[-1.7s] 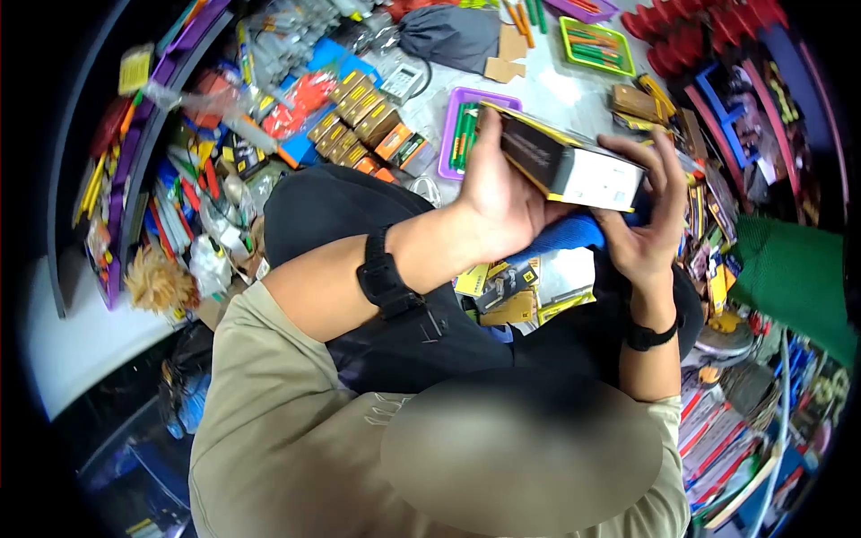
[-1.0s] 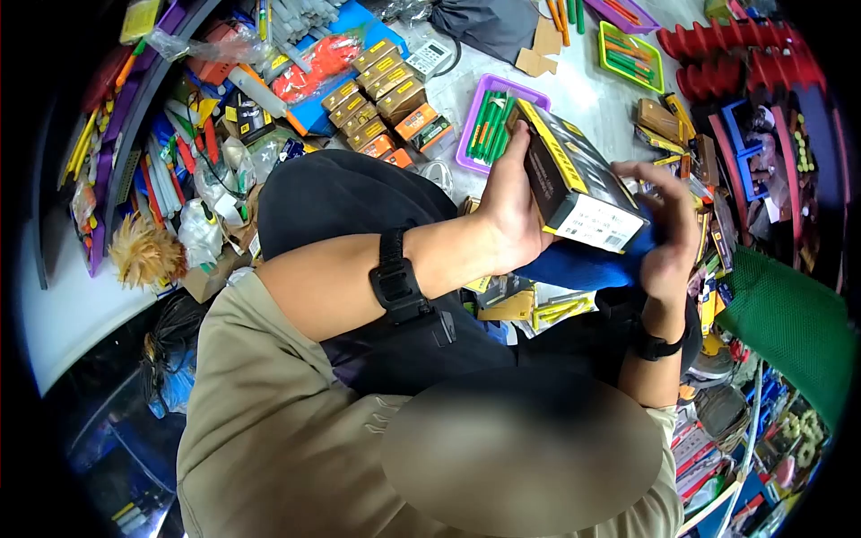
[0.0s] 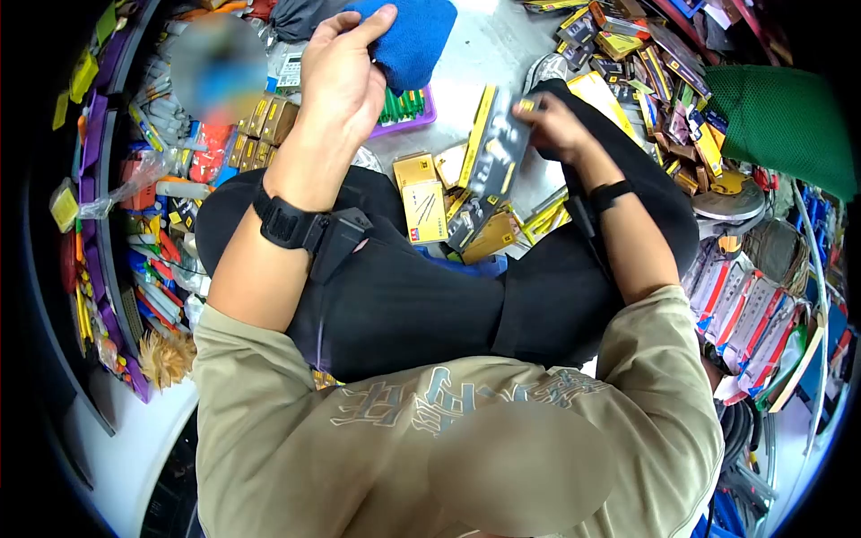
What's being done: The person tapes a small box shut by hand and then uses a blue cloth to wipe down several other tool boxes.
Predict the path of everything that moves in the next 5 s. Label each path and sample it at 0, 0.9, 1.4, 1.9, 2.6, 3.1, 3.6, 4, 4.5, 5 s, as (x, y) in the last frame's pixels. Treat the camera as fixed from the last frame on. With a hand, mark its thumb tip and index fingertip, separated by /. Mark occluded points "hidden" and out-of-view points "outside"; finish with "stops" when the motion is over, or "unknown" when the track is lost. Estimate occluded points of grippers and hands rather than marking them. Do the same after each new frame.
blue cloth: (408, 38) (495, 62) (495, 54) (501, 61) (478, 77) (550, 60) (647, 135) (727, 188) (699, 122) (787, 102)
black and yellow drill bit box: (494, 144) (469, 209) stops
gold hammer drill box: hidden (688, 180) (688, 180) (688, 180) (688, 177) (684, 181) (737, 199) (652, 72) (617, 52) (572, 134)
left hand: (380, 7)/(369, 8) (472, 47)/(474, 13) (476, 34)/(481, 37) (494, 44)/(486, 45) (473, 54)/(462, 57) (549, 53)/(528, 35) (635, 165)/(627, 84) (616, 40)/(657, 41) outside (447, 126)/(579, 91)
right hand: (511, 108)/(519, 104) (739, 80)/(738, 84) (671, 160)/(686, 168) (662, 171)/(678, 180) (689, 167)/(701, 187) (677, 194)/(684, 201) (739, 264)/(742, 204) (747, 251)/(734, 208) (656, 219)/(684, 61) unknown

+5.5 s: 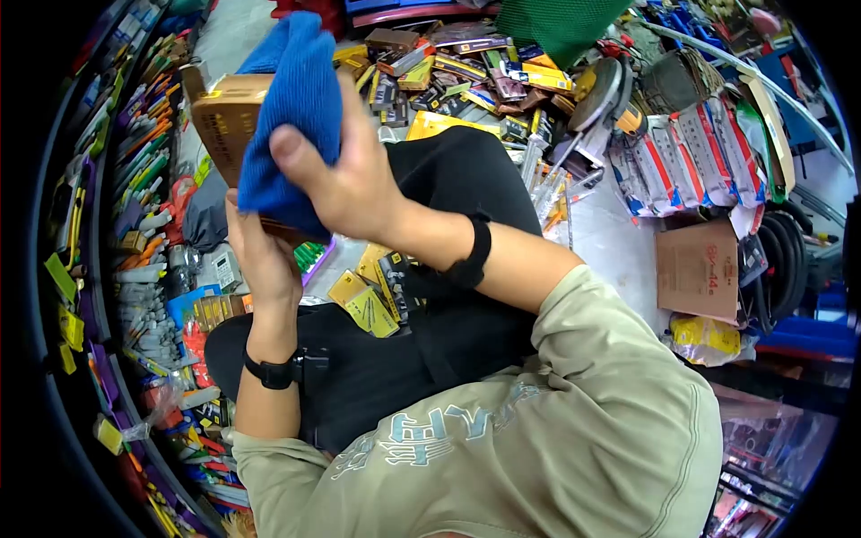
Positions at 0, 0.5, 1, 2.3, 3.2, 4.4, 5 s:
blue cloth: (293, 121) (277, 159) (323, 122) (285, 186) (285, 480) (273, 448) (269, 439)
gold hammer drill box: (249, 148) (203, 162) (226, 188) (311, 273) (333, 497) (368, 486) (387, 435)
left hand: (230, 196)/(257, 172) (215, 230)/(254, 153) (166, 214)/(251, 153) (305, 295)/(304, 219) (363, 500)/(319, 476) (371, 495)/(360, 494) (390, 437)/(380, 442)
right hand: (271, 144)/(292, 83) (257, 232)/(260, 152) (320, 141)/(321, 87) (311, 205)/(307, 155) (315, 500)/(280, 469) (273, 462)/(239, 434) (277, 461)/(237, 422)

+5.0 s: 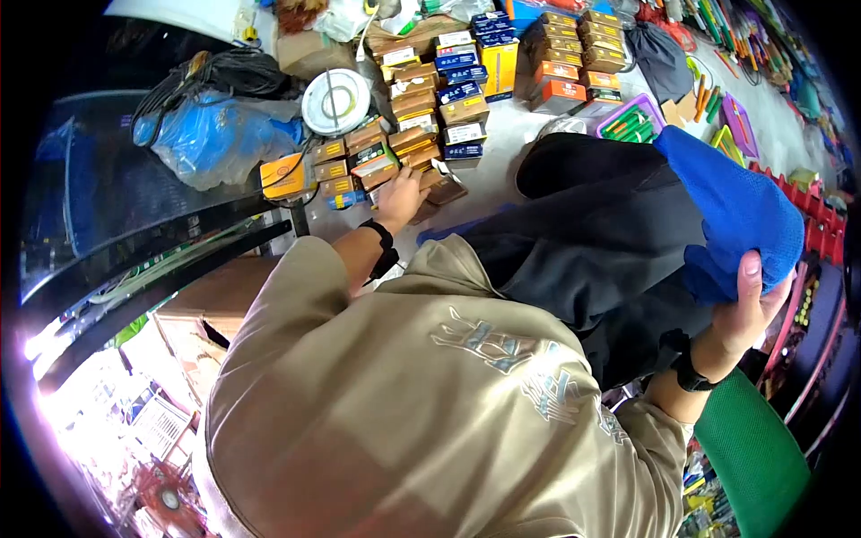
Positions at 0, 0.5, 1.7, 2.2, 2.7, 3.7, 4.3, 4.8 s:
blue cloth: (737, 218) (739, 262) (715, 264) (720, 259) (737, 280) (780, 254) (803, 246) (766, 324)
black and yellow drill bit box: hidden hidden (651, 379) (647, 376) (659, 378) (815, 217) (802, 201) (776, 201)
left hand: (431, 192)/(422, 177) (548, 194)/(554, 138) (760, 262)/(742, 238) (770, 255)/(745, 244) (762, 286)/(754, 256) (818, 185)/(807, 215) (797, 226)/(802, 202) (787, 189)/(779, 193)
right hand: (755, 251)/(765, 210) (753, 297)/(730, 280) (653, 364)/(644, 382) (650, 358)/(645, 373) (654, 386)/(647, 380) (776, 263)/(813, 262) (772, 261)/(772, 239) (775, 322)/(763, 262)

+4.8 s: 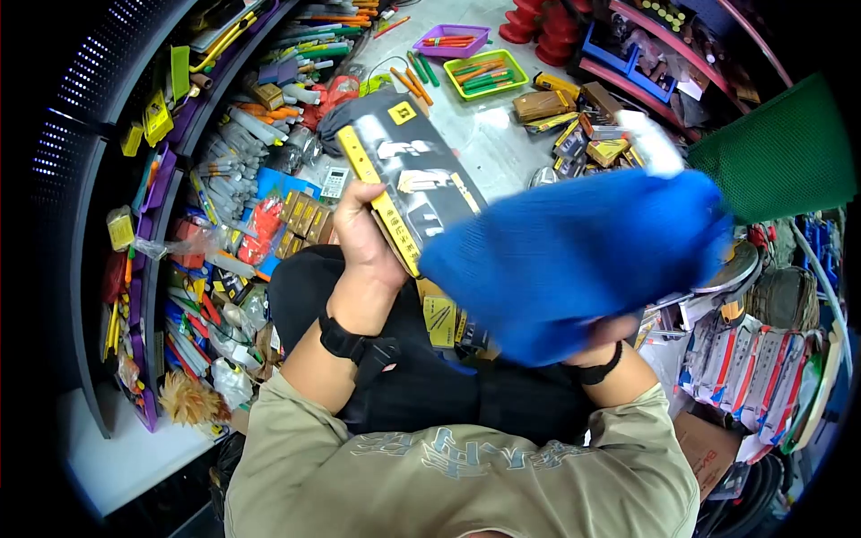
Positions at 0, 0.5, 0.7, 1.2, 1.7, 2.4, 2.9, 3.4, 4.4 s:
blue cloth: (579, 262) (500, 224) (515, 226) (520, 241) (529, 251) (457, 241) (614, 245) (474, 286) (508, 352)
black and yellow drill bit box: (410, 175) (465, 230) (478, 260) (428, 201) (412, 207) (394, 169) (417, 206) (455, 229) (476, 317)
left hand: (374, 176)/(417, 142) (453, 206)/(483, 194) (490, 236)/(511, 208) (357, 158)/(435, 144) (372, 174)/(419, 152) (377, 153)/(389, 152) (364, 176)/(412, 168) (399, 189)/(455, 191) (427, 193)/(433, 183)
right hand: (579, 251)/(489, 230) (459, 237)/(507, 146) (494, 211)/(509, 165) (501, 233)/(498, 188) (505, 190)/(486, 190) (428, 302)/(460, 212) (592, 186)/(580, 184) (465, 260)/(471, 203) (494, 351)/(484, 332)

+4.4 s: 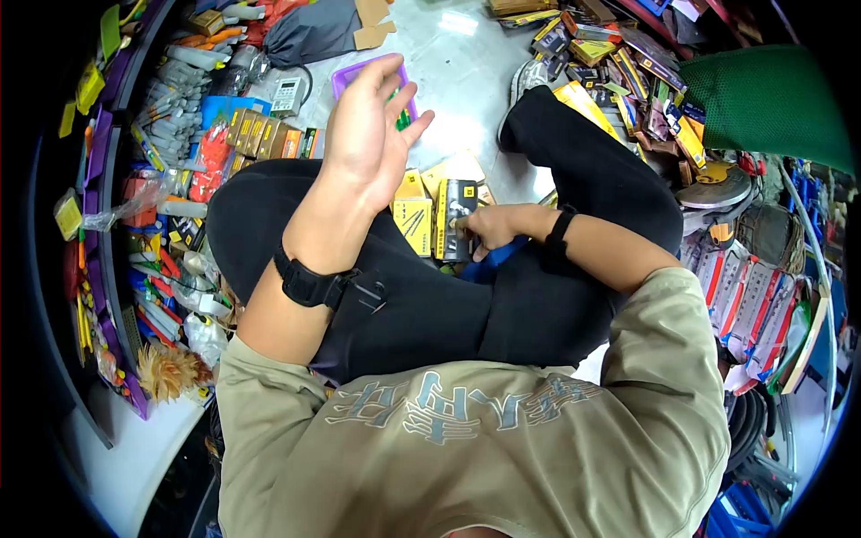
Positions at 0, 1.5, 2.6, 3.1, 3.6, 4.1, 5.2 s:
blue cloth: (495, 258) (394, 108) (526, 4) (524, 141) (523, 122) (600, 116) (465, 237)
black and yellow drill bit box: hidden (622, 164) (491, 190) (413, 119) (424, 110) (478, 117) (446, 65)
left hand: (390, 56)/(397, 54) (435, 64)/(433, 69) (509, 95)/(582, 22) (258, 84)/(429, 28) (326, 49)/(444, 13) (361, 42)/(504, 31) (340, 34)/(390, 25)
right hand: (479, 258)/(466, 237) (636, 168)/(643, 150) (514, 256)/(568, 113) (601, 26)/(580, 14) (582, 49)/(580, 53) (639, 94)/(611, 46) (526, 224)/(548, 87)

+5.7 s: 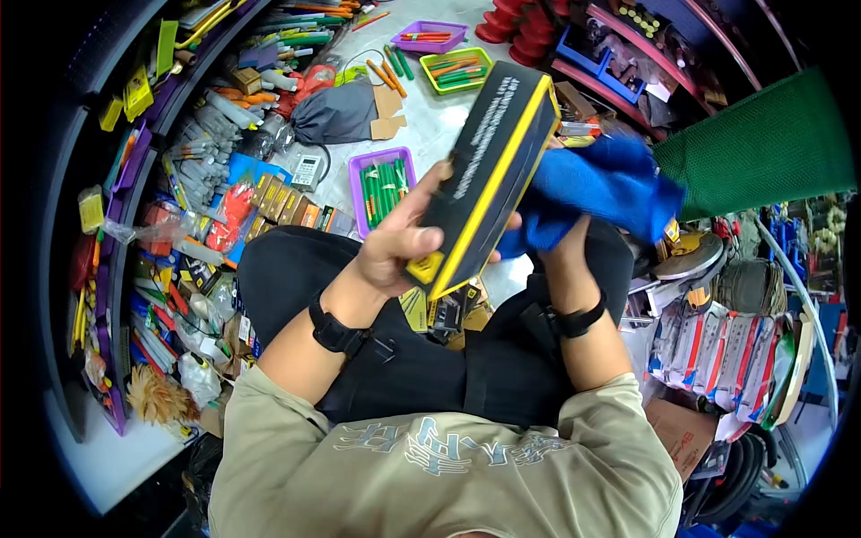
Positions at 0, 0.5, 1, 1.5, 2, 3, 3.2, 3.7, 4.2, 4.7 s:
blue cloth: (599, 188) (584, 225) (603, 167) (603, 167) (603, 167) (579, 209) (554, 184) (540, 175) (616, 178) (446, 66)
black and yellow drill bit box: (484, 182) (454, 214) (483, 241) (491, 224) (442, 250) stops
green and black tool box: hidden hidden hidden hidden hidden (640, 193) (640, 193) (633, 186) (643, 195) (576, 134)
left hand: (436, 235)/(487, 162) (381, 235)/(487, 191) (459, 177)/(490, 164) (438, 182)/(473, 176) (426, 171)/(423, 164) (516, 190)/(500, 184) (510, 176)/(490, 171) (495, 178)/(483, 171) (534, 164)/(530, 157) (459, 116)/(430, 114)
right hand: (546, 165)/(548, 142) (595, 198)/(606, 124) (565, 236)/(601, 225) (536, 237)/(563, 176) (465, 306)/(452, 276) (618, 215)/(632, 213) (616, 215)/(637, 219) (622, 201)/(637, 203) (646, 235)/(648, 216) (585, 285)/(661, 183)

